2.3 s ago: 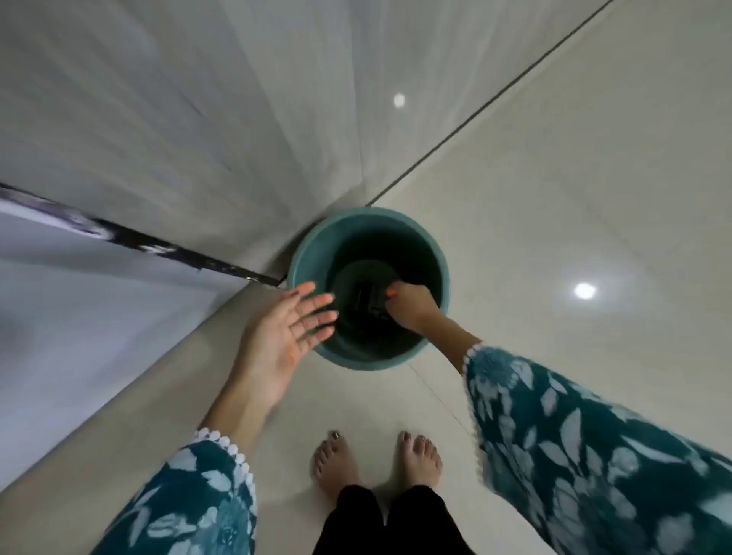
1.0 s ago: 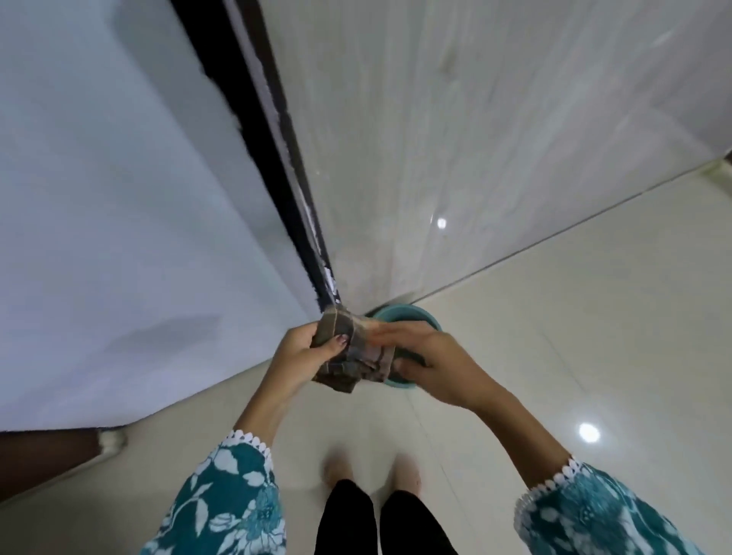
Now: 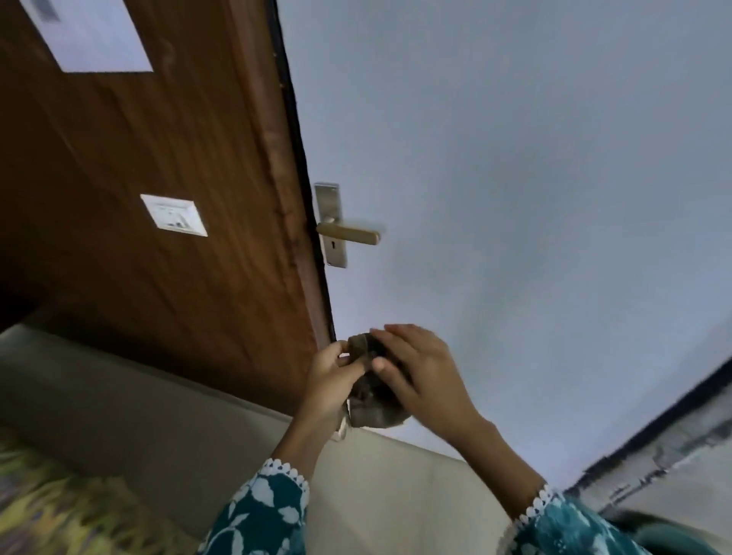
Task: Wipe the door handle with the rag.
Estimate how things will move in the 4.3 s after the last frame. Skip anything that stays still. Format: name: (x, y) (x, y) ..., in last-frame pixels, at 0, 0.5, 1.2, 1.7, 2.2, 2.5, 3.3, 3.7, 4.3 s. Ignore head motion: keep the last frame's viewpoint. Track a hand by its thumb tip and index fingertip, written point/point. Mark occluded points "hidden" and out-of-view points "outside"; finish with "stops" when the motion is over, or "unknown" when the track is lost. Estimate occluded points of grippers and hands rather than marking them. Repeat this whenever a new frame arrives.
brown plaid rag: (373, 389) (345, 301) (338, 213) (342, 220) (323, 218) (322, 218) (323, 220) (320, 219) (353, 229)
left hand: (372, 355)/(375, 347) (317, 268)/(339, 280) (277, 179)/(260, 146) (277, 182)/(263, 150) stops
right hand: (376, 356)/(374, 330) (342, 292)/(340, 262) (346, 223)/(339, 206) (354, 228)/(343, 219) (334, 226)/(330, 218) (330, 226)/(326, 216) (335, 237)/(327, 219) (329, 230)/(326, 219) (364, 250)/(351, 228)

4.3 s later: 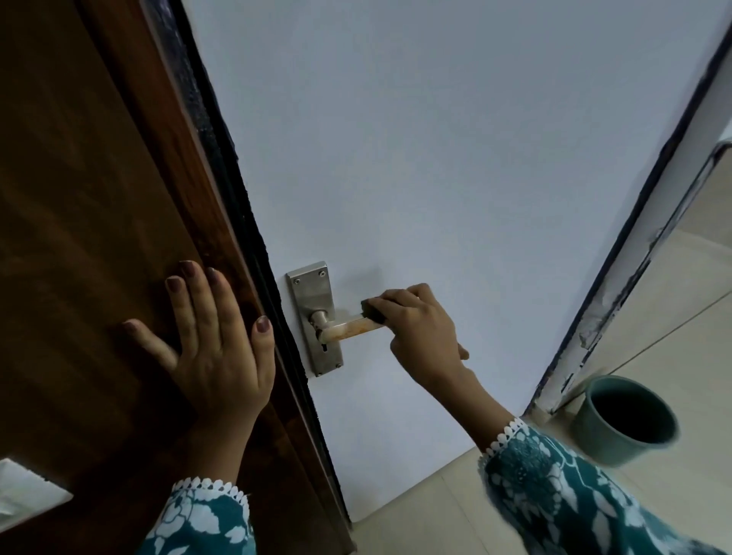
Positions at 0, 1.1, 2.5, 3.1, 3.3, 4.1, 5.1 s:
brown plaid rag: (373, 310) (410, 331) (371, 374) (321, 392) (343, 388) (319, 397) (401, 347)
left hand: (256, 312)/(205, 266) (257, 315)/(207, 269) (263, 325)/(222, 282) stops
right hand: (408, 328)/(371, 309) (420, 312)/(410, 287) (372, 350)/(358, 330) (324, 371)/(309, 351) (344, 363)/(328, 348) (310, 379)/(306, 357) (408, 327)/(396, 310)

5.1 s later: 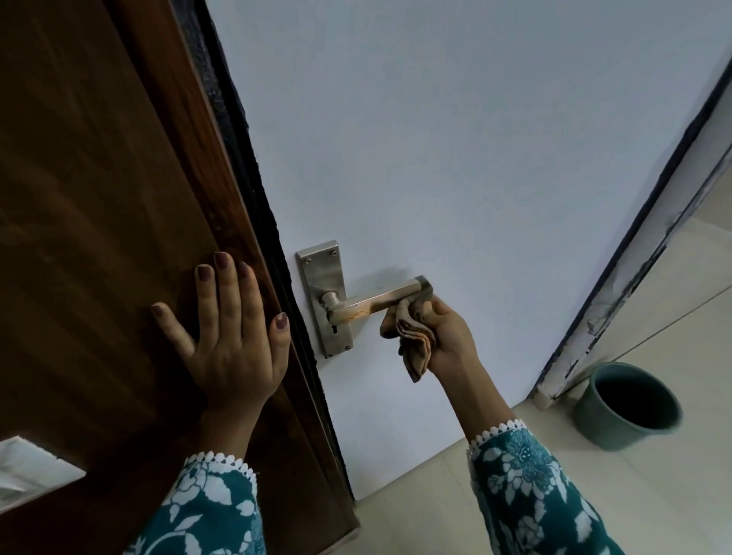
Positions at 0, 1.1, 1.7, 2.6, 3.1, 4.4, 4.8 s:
brown plaid rag: (412, 330) (378, 347) (376, 341) (395, 328) (394, 326) (337, 348) (394, 328)
right hand: (420, 309)/(407, 292) (389, 343)/(389, 313) (379, 324)/(383, 309) (397, 311)/(404, 294) (399, 308)/(407, 291) (341, 332)/(349, 313) (398, 306)/(404, 290)

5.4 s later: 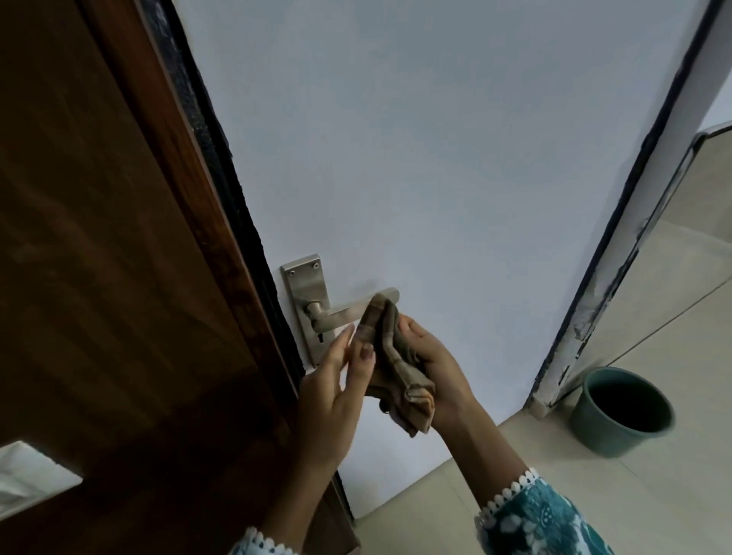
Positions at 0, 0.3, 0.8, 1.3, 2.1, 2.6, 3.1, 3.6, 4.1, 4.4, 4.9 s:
brown plaid rag: (395, 364) (391, 389) (379, 268) (327, 325) (356, 314) (347, 315) (329, 318) (336, 324) (347, 320) (358, 314) (366, 311)
left hand: (376, 346)/(374, 326) (363, 374)/(367, 354) (259, 307)/(262, 281) (231, 290)/(230, 261) (269, 288)/(234, 247) (268, 291)/(231, 249) (269, 289)/(230, 247) (269, 292)/(231, 249) (270, 293)/(233, 250) (265, 301)/(232, 256) (256, 304)/(213, 266)
right hand: (393, 324)/(377, 327) (408, 327)/(376, 346) (381, 284)/(383, 258) (323, 332)/(331, 289) (353, 320)/(355, 299) (354, 321)/(348, 296) (323, 316)/(306, 301) (349, 328)/(329, 299) (354, 329)/(339, 298) (362, 326)/(357, 292) (387, 303)/(367, 297)

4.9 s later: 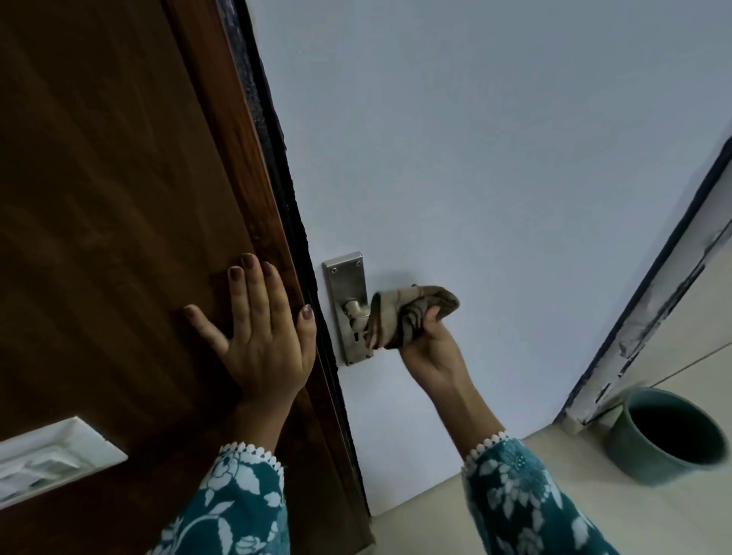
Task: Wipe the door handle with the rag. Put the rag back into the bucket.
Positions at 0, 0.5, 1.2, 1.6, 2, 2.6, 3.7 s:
brown plaid rag: (405, 314) (365, 332) (517, 328) (682, 334) outside outside (634, 447)
left hand: (300, 301)/(263, 261) (303, 300)/(264, 261) (538, 354)/(509, 300) (681, 324)/(678, 332) outside outside (640, 408)/(639, 404)
right hand: (427, 307)/(407, 299) (386, 318)/(369, 308) (522, 316)/(502, 319) (685, 324)/(663, 331) outside outside (646, 442)/(643, 446)

